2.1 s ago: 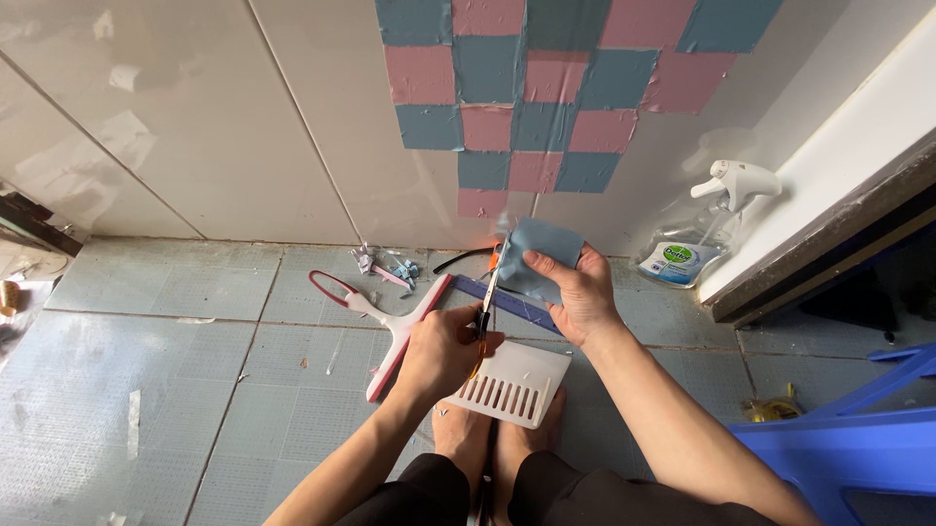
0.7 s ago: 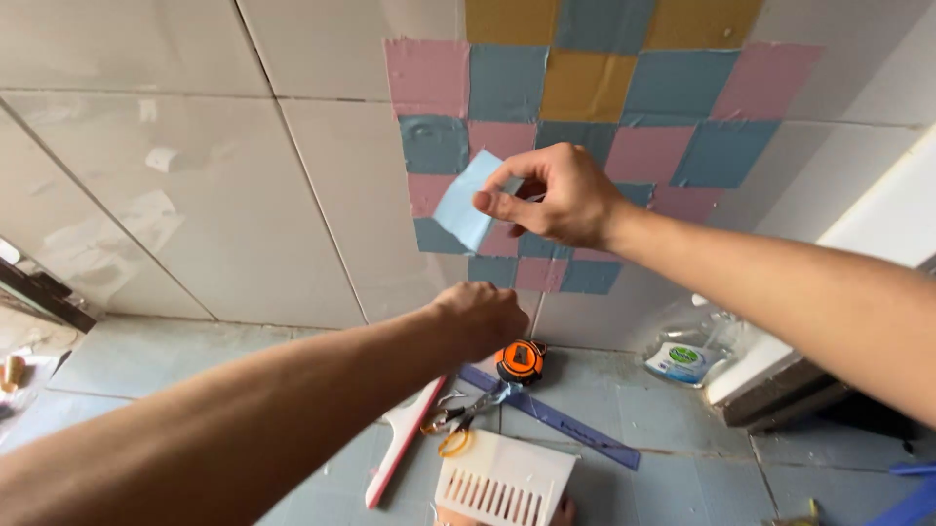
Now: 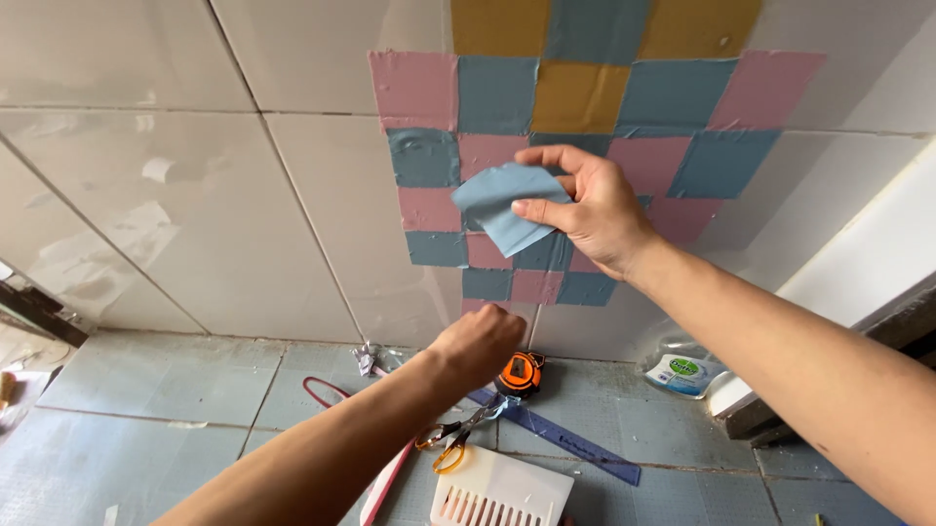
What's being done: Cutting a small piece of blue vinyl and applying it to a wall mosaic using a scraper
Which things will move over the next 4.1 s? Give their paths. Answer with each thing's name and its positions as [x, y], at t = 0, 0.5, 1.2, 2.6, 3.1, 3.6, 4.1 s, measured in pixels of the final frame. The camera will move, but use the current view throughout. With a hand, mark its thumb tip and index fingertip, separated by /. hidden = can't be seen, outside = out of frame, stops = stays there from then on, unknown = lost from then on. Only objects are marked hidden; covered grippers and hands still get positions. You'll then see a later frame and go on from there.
blue vinyl square: [507, 206] [509, 231] [522, 310] [568, 331] hidden hidden hidden
orange-handled scissors: [468, 425] [468, 425] [468, 425] [440, 430] [472, 428] [521, 434] [556, 443]
left hand: [507, 350]/[503, 349] [511, 326]/[516, 331] [503, 321]/[484, 284] [493, 423]/[494, 424] [512, 393]/[509, 379] [529, 363]/[524, 372] [542, 371]/[526, 362]
right hand: [516, 208]/[524, 150] [521, 225]/[519, 204] [524, 315]/[524, 278] [564, 357]/[555, 319] [556, 378]/[541, 355] [537, 408]/[535, 386] [540, 423]/[550, 422]

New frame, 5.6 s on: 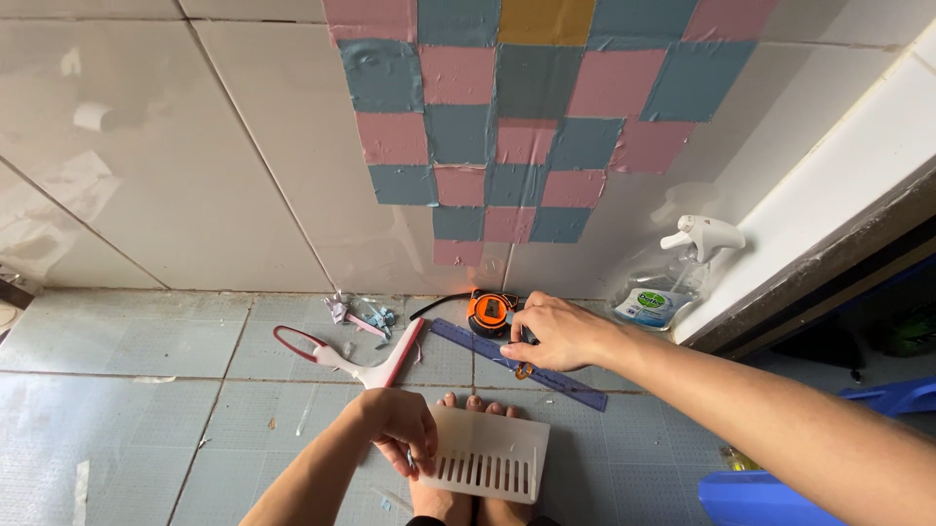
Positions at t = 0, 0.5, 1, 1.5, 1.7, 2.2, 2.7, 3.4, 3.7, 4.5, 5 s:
blue vinyl square: hidden hidden hidden [514, 314] [527, 286] [525, 249] [537, 260] [576, 293] [534, 329] [543, 337] [560, 295]
orange-handled scissors: [525, 358] [518, 381] [518, 384] [543, 371] [543, 371] [543, 371] [543, 371] [543, 371] [543, 371] [549, 386] [562, 352]
white slotted plastic scraper: [484, 453] [522, 406] stops
left hand: [422, 472]/[426, 463] [454, 329]/[434, 356] [463, 345]/[461, 359] [451, 337]/[468, 331] [458, 328]/[458, 340] [444, 318]/[450, 319] [350, 302]/[354, 283] [483, 386]/[488, 364] [504, 429]/[510, 418] [482, 427]/[468, 398] [402, 487]/[409, 482]
right hand: [507, 349]/[522, 342] [500, 378]/[508, 380] [493, 371]/[503, 383] [518, 326]/[498, 304] [535, 290]/[522, 251] [541, 268]/[536, 253] [539, 262]/[550, 233] [574, 321]/[576, 271] [556, 378]/[510, 359] [554, 393]/[553, 385] [546, 346]/[549, 337]

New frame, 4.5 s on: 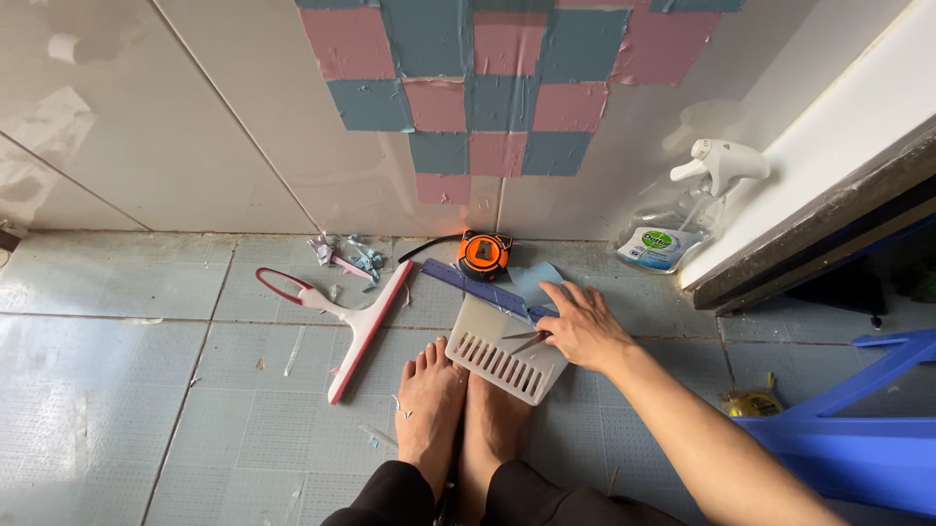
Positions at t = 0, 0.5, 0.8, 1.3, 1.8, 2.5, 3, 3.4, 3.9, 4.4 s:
blue vinyl square: [538, 282] [557, 235] [515, 184] [482, 108] [525, 111] [539, 206] [509, 189] [503, 183] [509, 181] [549, 155]
orange-handled scissors: [538, 335] [549, 298] [510, 238] hidden [534, 127] hidden [564, 214] [544, 214] [545, 235] [550, 249]
left hand: [470, 375]/[456, 346] [370, 440]/[379, 435] [469, 378]/[461, 351] [470, 380]/[469, 361] [551, 310]/[517, 188] [470, 369]/[455, 350] [475, 369]/[456, 351] [474, 356]/[450, 348] [462, 373]/[452, 356] [532, 242]/[554, 251]
right hand: [548, 341]/[547, 332] [539, 291]/[543, 282] [528, 252]/[512, 252] [577, 197]/[543, 205] [584, 179]/[545, 184] [587, 204]/[634, 215] [532, 197]/[541, 129] [534, 186]/[539, 190] [537, 186]/[543, 187] [567, 164]/[567, 155]

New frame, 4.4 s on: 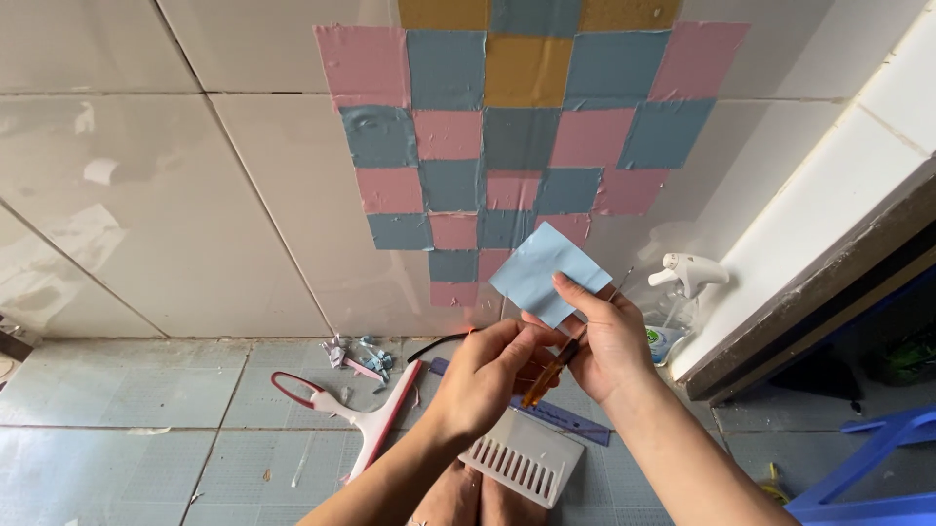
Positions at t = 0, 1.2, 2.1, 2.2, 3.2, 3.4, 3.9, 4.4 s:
blue vinyl square: [548, 275] [573, 318] [559, 319] stops
orange-handled scissors: [562, 357] [524, 392] [531, 404] [525, 401] [510, 392] stops
left hand: [540, 344]/[558, 351] [535, 435]/[531, 391] [549, 444]/[538, 409] [544, 434]/[532, 403] [525, 426]/[517, 399] [523, 425]/[512, 395] [513, 425]/[504, 383] [508, 421]/[506, 388]
right hand: [562, 283]/[562, 275] [580, 310]/[575, 294] [564, 328]/[564, 297] [560, 331]/[559, 294] [550, 337]/[552, 307] stops

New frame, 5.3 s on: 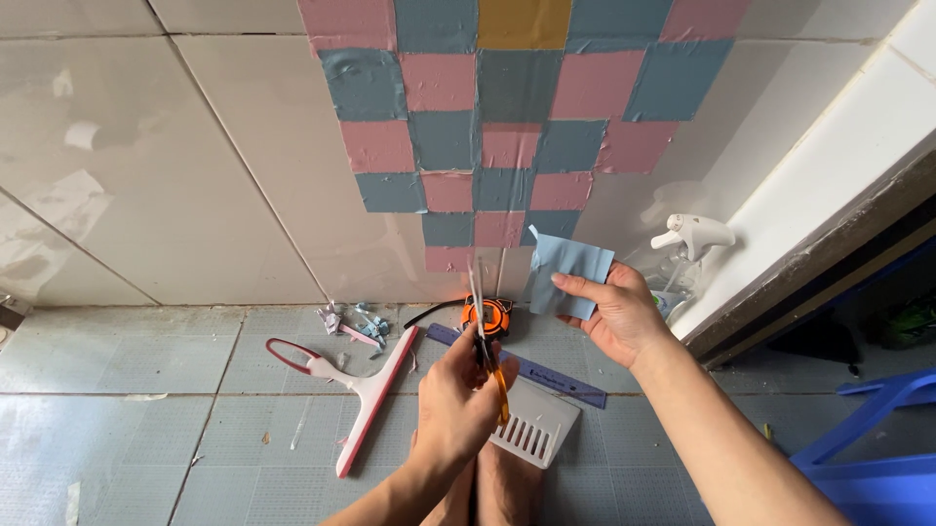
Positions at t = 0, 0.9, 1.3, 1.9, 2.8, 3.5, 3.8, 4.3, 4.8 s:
blue vinyl square: [569, 276] [549, 294] [541, 299] [543, 298] [518, 318] [547, 293] [551, 283] [535, 307] [529, 303]
orange-handled scissors: [484, 339] [512, 336] [507, 332] [506, 330] [449, 292] [449, 300] [478, 344] [457, 285] [472, 294]
left hand: [512, 371]/[501, 340] [526, 374]/[517, 347] [520, 365]/[505, 376] [524, 363]/[509, 375] [484, 316]/[473, 293] [506, 323]/[485, 299] [510, 362]/[500, 340] [511, 311]/[488, 285] [493, 313]/[489, 279]
right hand: [565, 282]/[564, 261] [546, 300]/[543, 279] [537, 305]/[533, 282] [527, 299]/[532, 280] [519, 338]/[521, 309] [536, 291]/[554, 251] [551, 287]/[566, 247] [530, 307]/[539, 264] [561, 267]/[532, 262]

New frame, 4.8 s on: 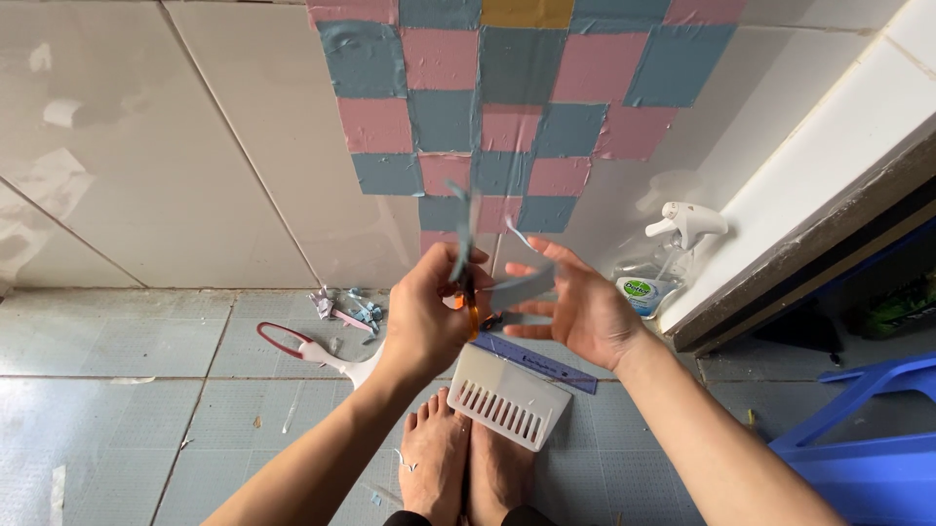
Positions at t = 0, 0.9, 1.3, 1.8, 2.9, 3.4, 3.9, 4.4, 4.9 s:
blue vinyl square: [524, 288] [556, 266] [558, 271] [558, 269] [561, 264] [562, 263] [552, 275] [555, 267] [549, 277]
orange-handled scissors: [467, 278] [485, 335] [488, 327] [490, 322] [489, 322] [479, 323] [491, 310] [476, 306] [491, 306]
left hand: [488, 296]/[484, 263] [498, 373]/[497, 345] [504, 367]/[494, 347] [496, 365]/[485, 360] [493, 361]/[488, 361] [493, 363]/[485, 349] [490, 357]/[491, 302] [494, 342]/[480, 323] [490, 353]/[491, 305]
right hand: [557, 251]/[527, 247] [548, 278]/[577, 218] [542, 274]/[582, 214] [541, 275]/[583, 215] [545, 269]/[588, 212] [548, 268]/[592, 213] [530, 283]/[575, 219] [536, 275]/[583, 215] [524, 287]/[569, 222]

